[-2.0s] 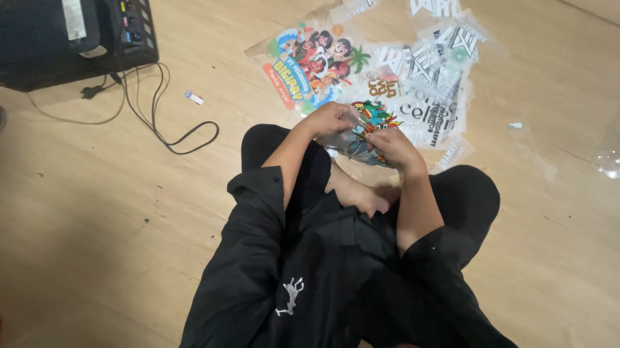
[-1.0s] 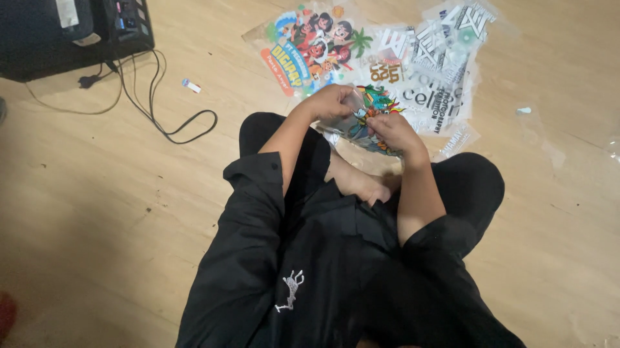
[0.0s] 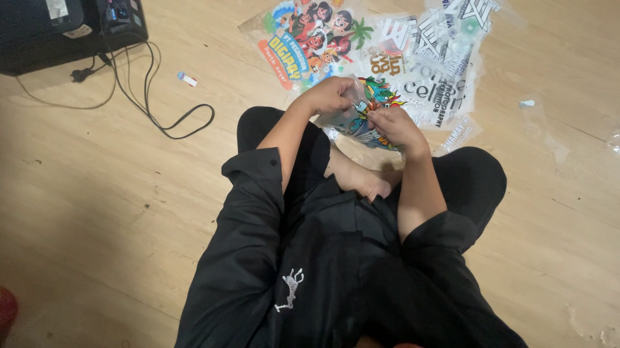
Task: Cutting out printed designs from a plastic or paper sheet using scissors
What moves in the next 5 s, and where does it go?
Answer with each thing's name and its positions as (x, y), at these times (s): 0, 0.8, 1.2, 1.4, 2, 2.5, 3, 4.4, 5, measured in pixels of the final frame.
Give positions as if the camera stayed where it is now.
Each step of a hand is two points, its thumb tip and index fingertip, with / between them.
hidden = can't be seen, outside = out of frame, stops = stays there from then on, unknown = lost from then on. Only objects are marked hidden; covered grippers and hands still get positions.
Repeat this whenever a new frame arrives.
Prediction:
left hand: (349, 105)/(352, 101) (349, 101)/(359, 82) (348, 101)/(358, 82) (349, 101)/(358, 83) (350, 103)/(358, 84) (350, 104)/(359, 85) (351, 104)/(358, 86) (349, 114)/(359, 98) (345, 114)/(360, 99)
right hand: (370, 114)/(370, 129) (375, 103)/(369, 120) (374, 102)/(368, 120) (373, 102)/(369, 120) (374, 102)/(368, 120) (373, 101)/(369, 119) (372, 102)/(369, 120) (368, 116)/(367, 127) (368, 114)/(367, 126)

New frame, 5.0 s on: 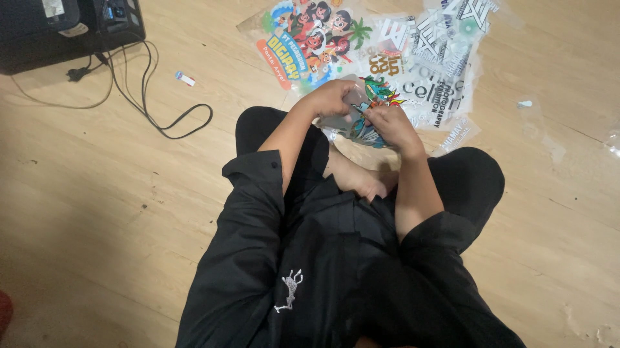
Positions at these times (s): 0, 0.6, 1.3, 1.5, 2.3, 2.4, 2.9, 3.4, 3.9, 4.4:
clear plastic sheet with teal and orange cartoon print: (366, 110) (366, 109) (365, 109) (365, 109) (351, 61) (358, 68) (372, 79) (366, 61) (364, 64) (365, 67)
small red-handled scissors: (359, 110) (359, 109) (360, 108) (360, 108) (370, 102) (363, 106) (363, 104) (357, 112) (372, 98) (364, 100)
left hand: (345, 114)/(360, 99) (350, 114)/(362, 95) (346, 112)/(358, 98) (347, 113)/(358, 97) (342, 93)/(333, 79) (344, 99)/(337, 80) (339, 90)/(338, 90) (340, 87)/(341, 84) (343, 86)/(342, 84) (343, 92)/(341, 89)
right hand: (368, 114)/(366, 126) (368, 112)/(366, 125) (365, 111)/(364, 123) (366, 111)/(364, 123) (360, 103)/(367, 92) (350, 104)/(361, 90) (358, 109)/(362, 103) (356, 117)/(359, 105) (378, 98)/(367, 102) (368, 104)/(363, 105)

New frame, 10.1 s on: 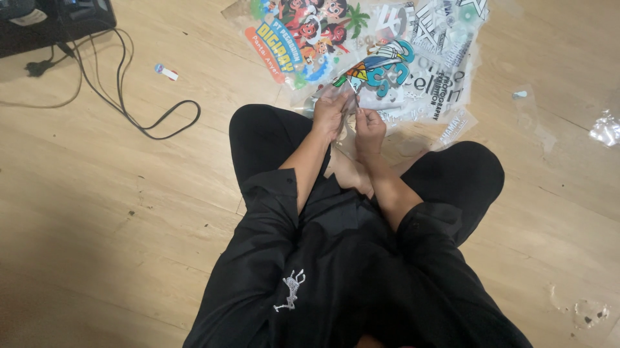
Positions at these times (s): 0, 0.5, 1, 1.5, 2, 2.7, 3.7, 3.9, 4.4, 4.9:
clear plastic sheet with teal and orange cartoon print: (374, 71) (371, 71) (371, 70) (371, 73) (372, 73) (372, 71) (339, 54) (342, 54) (364, 63) (370, 67)
small red-handled scissors: (357, 102) (357, 102) (356, 102) (356, 103) (359, 107) (355, 109) (340, 130) (406, 101) (364, 100) (353, 103)
clear plastic offcut: hidden hidden hidden hidden hidden hidden (380, 152) (422, 125) (457, 100) (457, 100)
left hand: (347, 94)/(342, 83) (344, 93)/(339, 84) (344, 93)/(345, 87) (349, 97)/(351, 93) (351, 94)/(352, 95) (351, 90)/(344, 97) (322, 78)/(322, 76) (322, 77)/(325, 77) (335, 86)/(334, 76) (341, 87)/(339, 79)
right hand: (359, 110)/(356, 113) (360, 110)/(355, 114) (358, 111)/(354, 112) (358, 109)/(354, 112) (370, 107)/(358, 117) (359, 114)/(353, 118) (338, 134)/(340, 126) (404, 102)/(405, 93) (370, 103)/(360, 105) (363, 105)/(351, 114)

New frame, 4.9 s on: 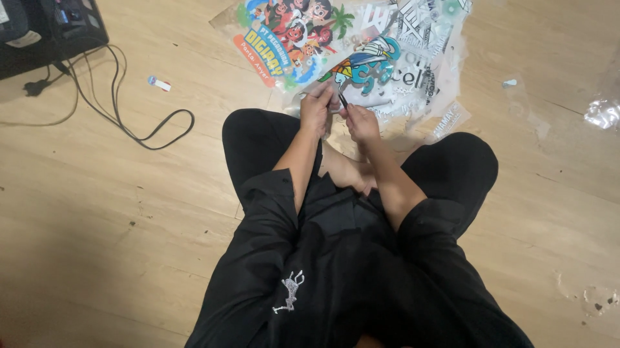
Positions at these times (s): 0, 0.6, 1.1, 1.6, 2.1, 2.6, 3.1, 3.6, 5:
clear plastic sheet with teal and orange cartoon print: (358, 66) (362, 67) (360, 69) (363, 69) (367, 72) (371, 75) (373, 71) (370, 73) (366, 70)
left hand: (331, 88)/(329, 80) (332, 89)/(329, 81) (332, 88)/(331, 79) (332, 88)/(330, 79) (339, 91)/(338, 83) (341, 94)/(339, 85) (346, 95)/(345, 91) stops

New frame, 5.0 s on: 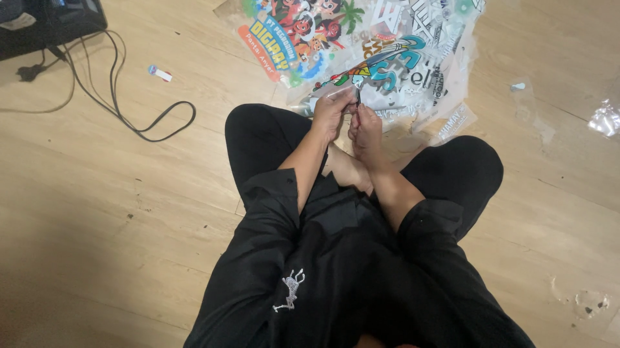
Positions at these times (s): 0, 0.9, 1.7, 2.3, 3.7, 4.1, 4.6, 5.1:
left hand: (353, 94)/(352, 92) (353, 95)/(353, 95) (351, 96)/(351, 90) (352, 96)/(351, 90) (350, 96)/(351, 91) (351, 96)/(352, 92) (357, 102)/(358, 96) (362, 106)/(358, 107)
right hand: (365, 103)/(354, 111) (367, 103)/(357, 115) (372, 106)/(358, 112) (367, 107)/(354, 114) (366, 109)/(353, 116) (366, 108)/(353, 116) (371, 101)/(358, 125) (372, 104)/(361, 117)

